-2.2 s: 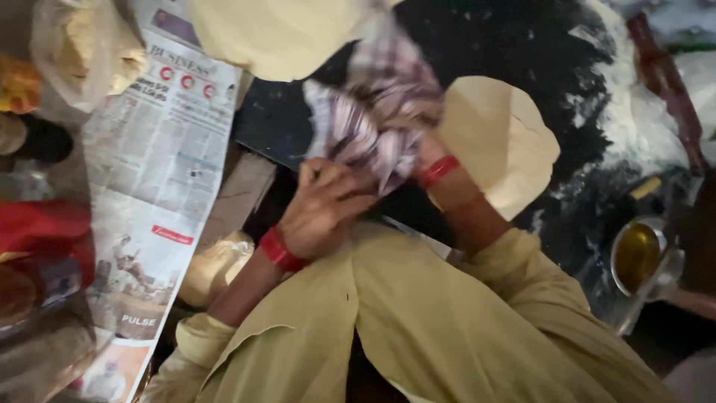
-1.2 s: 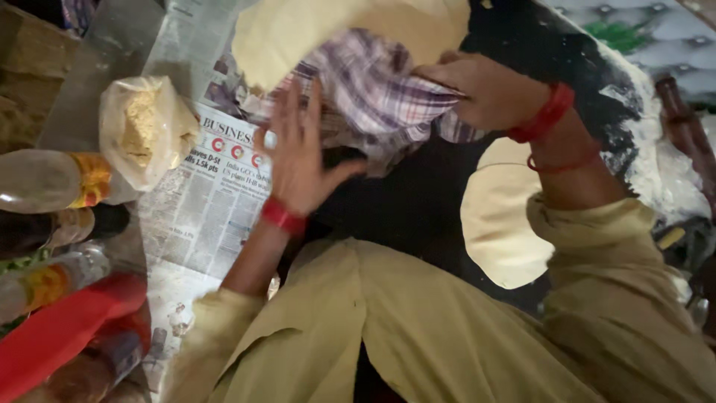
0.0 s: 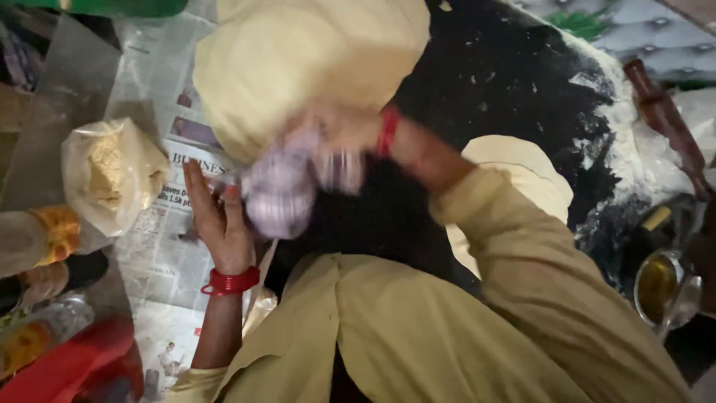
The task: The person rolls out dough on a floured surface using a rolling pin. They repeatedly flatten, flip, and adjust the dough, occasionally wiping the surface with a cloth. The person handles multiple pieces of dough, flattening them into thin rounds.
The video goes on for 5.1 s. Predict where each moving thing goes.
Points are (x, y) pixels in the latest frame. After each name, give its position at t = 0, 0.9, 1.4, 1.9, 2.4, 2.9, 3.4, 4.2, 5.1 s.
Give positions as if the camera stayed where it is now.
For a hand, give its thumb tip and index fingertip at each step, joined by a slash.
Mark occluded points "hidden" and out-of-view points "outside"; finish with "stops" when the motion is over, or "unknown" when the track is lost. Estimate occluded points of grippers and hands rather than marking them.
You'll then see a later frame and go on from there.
purple and white checked cloth: (291, 185) (391, 44) (354, 244) (470, 245) (651, 246) (625, 256) (595, 259) (413, 137) (413, 137)
thin dough round: (526, 201) (526, 201) (526, 201) (526, 201) (526, 201) (526, 201) (526, 201) (543, 274) (546, 257)
left hand: (231, 184)/(194, 161) (253, 198)/(210, 170) (275, 199)/(241, 178) (319, 214)/(295, 188) (399, 193)/(401, 167) (435, 221)/(451, 196) (439, 249)/(463, 216) (446, 221)/(445, 211) (442, 207)/(434, 196)
right hand: (322, 152)/(298, 131) (466, 71)/(452, 48) (372, 211)/(347, 214) (572, 163)/(558, 152) (570, 274)/(574, 268) (571, 302)/(587, 281) (545, 321)/(560, 288) (552, 241)/(554, 235) (511, 155)/(532, 138)

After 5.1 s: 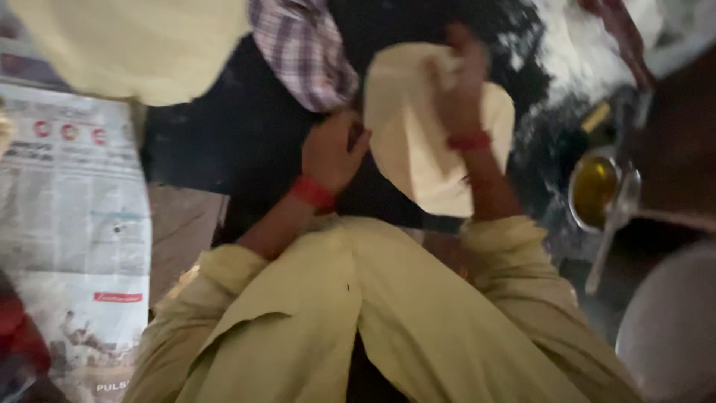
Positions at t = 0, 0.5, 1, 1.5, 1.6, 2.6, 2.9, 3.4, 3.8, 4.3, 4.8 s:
purple and white checked cloth: (304, 50) (281, 32) (261, 16) (242, 1) (276, 124) (55, 177) stops
thin dough round: (434, 154) (411, 97) (411, 97) (411, 97) (411, 97) (411, 97) (411, 97) (411, 97) (411, 97) hidden hidden
thin dough round: hidden hidden hidden hidden hidden hidden outside outside (280, 66) (431, 116) (409, 115)
left hand: (364, 133)/(355, 122) (200, 162)/(199, 154) (172, 150)/(160, 130) (161, 98)/(100, 41) (187, 113)/(107, 37) (123, 107)/(59, 64) (181, 27)/outside outside (354, 87)/(327, 22) (238, 121)/(209, 80) (198, 95)/(164, 51)

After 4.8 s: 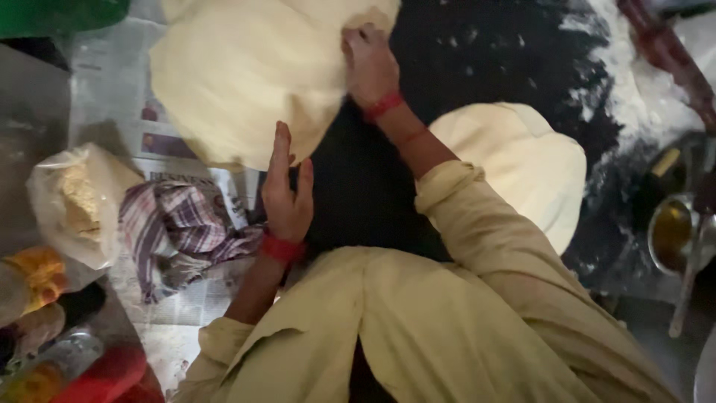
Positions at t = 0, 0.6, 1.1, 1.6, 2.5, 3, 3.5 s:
purple and white checked cloth: (182, 235) (182, 235) (182, 235) (182, 235) (210, 202) (381, 205) (391, 220)
thin dough round: (280, 62) (247, 57) (351, 134) (626, 229) (517, 158) stops
left hand: (306, 162)/(281, 126) (217, 66)/(212, 41) (395, 125)/(359, 71) (406, 189)/(393, 151) (159, 179)/(144, 194) (483, 295)/(491, 286) (365, 250)/(331, 169)
right hand: (345, 47)/(345, 35) (243, 108)/(231, 84) (360, 115)/(375, 74) (582, 192)/(618, 163) (340, 200)/(327, 168) (437, 225)/(398, 190) (430, 210)/(406, 181)

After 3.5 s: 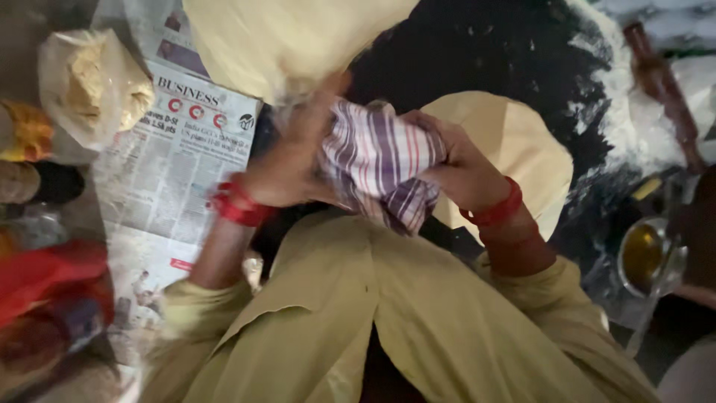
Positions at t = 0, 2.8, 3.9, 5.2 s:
purple and white checked cloth: (380, 160) outside (193, 0) hidden
left hand: (349, 194)/(335, 94) (332, 59)/(332, 11) outside (329, 190)/(341, 179)
right hand: (419, 165)/(402, 131) outside (282, 9)/outside unknown

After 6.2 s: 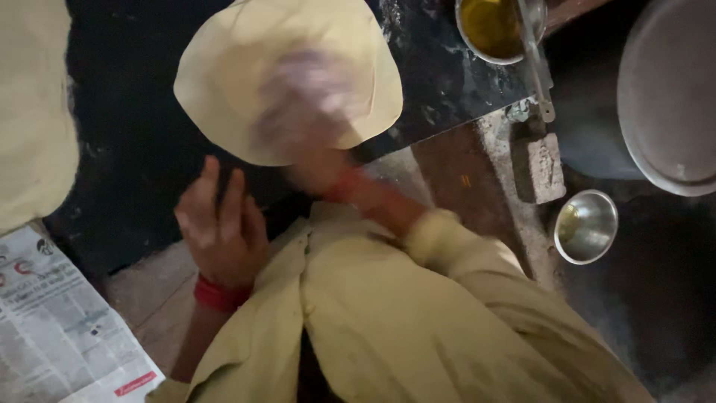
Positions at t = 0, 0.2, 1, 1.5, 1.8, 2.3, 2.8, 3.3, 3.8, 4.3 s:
purple and white checked cloth: (304, 98) (114, 214) (176, 103) (505, 209) (303, 83) (115, 268) (23, 296) stops
thin dough round: hidden hidden hidden hidden hidden hidden outside outside outside (289, 78)
left hand: (243, 201)/(235, 176) (251, 222)/(243, 201) (236, 243)/(222, 228) (249, 232)/(248, 209) (280, 232)/(244, 201) (69, 275)/(50, 267) outside outside outside (166, 130)/(102, 97)
right hand: (290, 122)/(295, 129) (192, 162)/(195, 166) (261, 109)/(241, 95) (505, 136)/(498, 133) (288, 143)/(272, 129) (112, 74)/(92, 71) outside outside outside (291, 42)/(259, 20)

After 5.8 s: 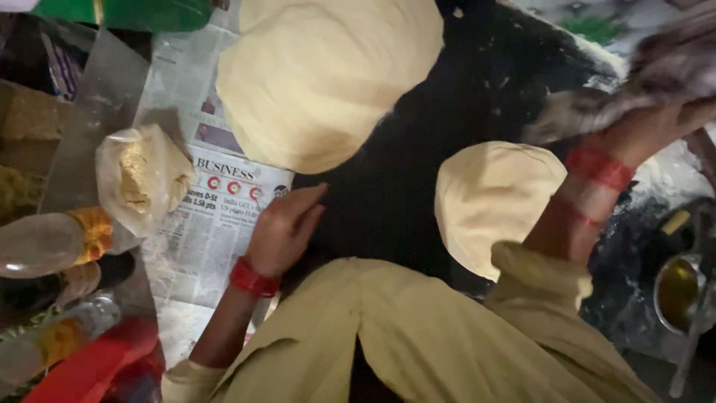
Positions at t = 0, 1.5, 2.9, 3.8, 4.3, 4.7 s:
purple and white checked cloth: (632, 78) (557, 54) (601, 260) (622, 274) (563, 242) (621, 279)
left hand: (321, 209)/(323, 184) (224, 173)/(202, 153) (408, 173)/(410, 138) (413, 170)/(420, 141) (429, 191)/(439, 163) (406, 187)/(412, 161)
right hand: (641, 53)/(660, 19) (449, 56)/(465, 36) (583, 287)/(601, 270) (591, 326)/(590, 304) (552, 323)/(547, 307) (557, 308)/(561, 291)

